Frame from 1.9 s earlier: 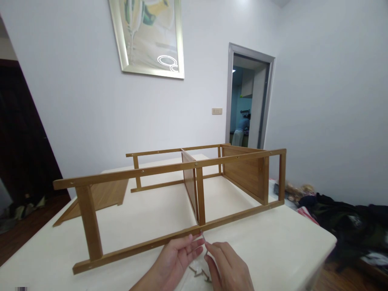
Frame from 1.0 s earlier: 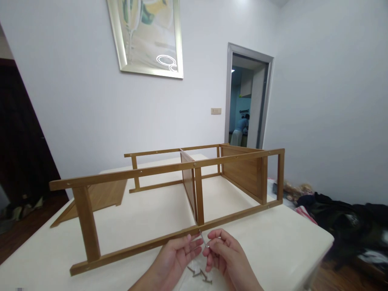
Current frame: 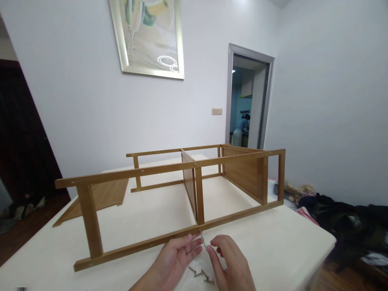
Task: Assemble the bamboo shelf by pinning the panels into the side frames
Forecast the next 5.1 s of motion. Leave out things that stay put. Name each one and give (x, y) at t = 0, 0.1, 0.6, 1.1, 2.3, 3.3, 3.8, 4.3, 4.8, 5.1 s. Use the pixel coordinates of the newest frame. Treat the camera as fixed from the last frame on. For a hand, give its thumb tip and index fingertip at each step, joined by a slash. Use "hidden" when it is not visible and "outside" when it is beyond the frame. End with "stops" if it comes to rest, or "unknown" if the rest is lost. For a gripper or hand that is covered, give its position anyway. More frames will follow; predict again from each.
right hand: (214, 246)/(211, 247) (214, 246)/(210, 247) (211, 249)/(204, 250) (208, 246)/(205, 242) (211, 251)/(201, 245) (211, 251)/(202, 244) (205, 246)/(201, 247) (204, 239)/(207, 237) (200, 246)/(201, 249) (208, 249)/(205, 256)

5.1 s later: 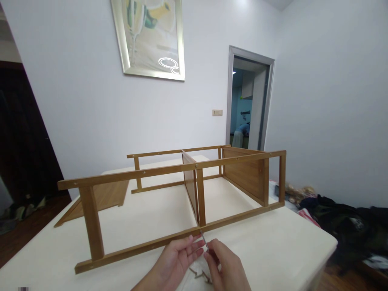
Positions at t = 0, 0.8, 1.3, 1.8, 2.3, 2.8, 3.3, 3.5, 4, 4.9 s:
silver hex key: (205, 242) (205, 241) (205, 240) (205, 240) (205, 241) (204, 240) (204, 239) (204, 239) (204, 239) (213, 220)
left hand: (194, 236)/(198, 235) (194, 237)/(199, 236) (194, 237)/(199, 236) (195, 237)/(199, 236) (194, 236)/(198, 236) (194, 236)/(199, 235) (194, 238)/(199, 235) (194, 238)/(199, 235) (193, 234)/(197, 234) (184, 221)/(193, 229)
right hand: (209, 251)/(206, 258) (210, 246)/(204, 247) (205, 241)/(203, 238) (203, 242)/(205, 249) (204, 242)/(209, 259) (206, 244)/(210, 258) (206, 241)/(209, 257) (205, 240)/(210, 257) (203, 238)/(211, 258) (220, 221)/(219, 228)

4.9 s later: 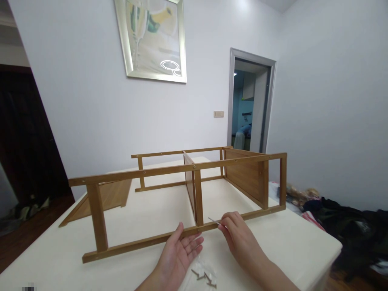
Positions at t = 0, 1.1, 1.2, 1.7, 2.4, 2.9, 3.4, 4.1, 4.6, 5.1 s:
bamboo shelf frame: (192, 192) (192, 196) (192, 196) (192, 202) (195, 193) stops
silver hex key: (215, 221) (209, 227) (210, 227) (217, 220) (203, 190) (202, 195) (199, 196) (197, 193) (198, 197) (199, 198)
left hand: (186, 222)/(195, 230) (183, 232)/(185, 234) (181, 233)/(183, 240) (185, 242)/(181, 253) (197, 194)/(198, 180) (196, 192)/(200, 182) (194, 191)/(199, 182) stops
right hand: (222, 223)/(221, 230) (220, 231)/(217, 237) (219, 231)/(217, 237) (225, 224)/(224, 229) (209, 199)/(207, 194) (207, 204)/(205, 199) (205, 208)/(202, 200) (204, 211)/(198, 195) (206, 213)/(199, 207) (208, 211)/(202, 206)

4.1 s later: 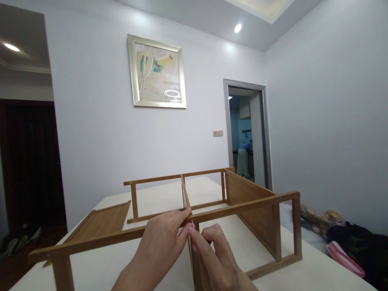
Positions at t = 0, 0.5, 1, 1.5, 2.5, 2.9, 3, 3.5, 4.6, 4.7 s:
silver hex key: (192, 225) (193, 230) (194, 231) (192, 231) (193, 228) (192, 227) (192, 227) (193, 230) (201, 239) (201, 239)
left hand: (185, 221)/(194, 211) (186, 222)/(193, 211) (187, 221)/(193, 210) (186, 220)/(193, 210) (185, 223)/(191, 213) (185, 229)/(190, 235) (188, 233)/(192, 239) (191, 240)/(199, 237) (190, 244)/(200, 236) (193, 245)/(201, 236)
right hand: (201, 248)/(192, 228) (201, 251)/(193, 244) (204, 247)/(196, 242) (200, 252)/(187, 246) (195, 236)/(195, 246) (197, 239)/(194, 247) (197, 240)/(194, 246) (205, 244)/(198, 245) (192, 266)/(192, 250) (192, 266)/(191, 250)

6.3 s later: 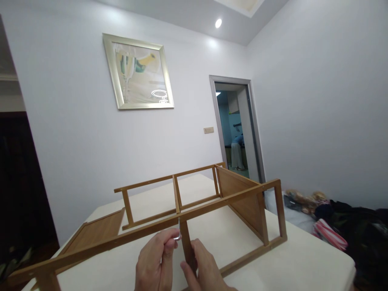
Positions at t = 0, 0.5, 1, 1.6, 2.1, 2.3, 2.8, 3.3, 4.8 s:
silver hex key: (179, 234) (179, 232) (178, 232) (181, 231) (181, 227) (181, 227) (182, 227) (181, 228) (183, 234)
left hand: (171, 240)/(177, 231) (171, 235)/(177, 230) (170, 232)/(181, 228) (177, 228)/(180, 231) (187, 237)/(185, 236) (187, 237)/(186, 241) (185, 238)/(184, 239) (180, 245)/(191, 233) (187, 241)/(185, 241)
right hand: (187, 263)/(185, 248) (195, 237)/(195, 221) (186, 226)/(182, 211) (186, 228)/(184, 212) (188, 231)/(185, 213) stops

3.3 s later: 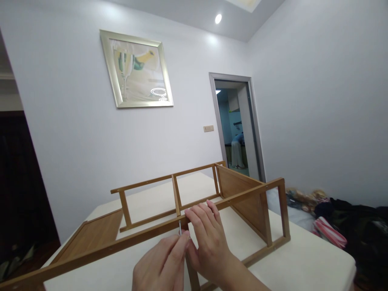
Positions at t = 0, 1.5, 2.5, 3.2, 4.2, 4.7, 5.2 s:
left hand: (179, 246)/(190, 235) (186, 242)/(185, 243) (187, 243)/(182, 237) (180, 244)/(184, 239) (176, 244)/(184, 234) (176, 242)/(181, 232) (176, 233)/(185, 242)

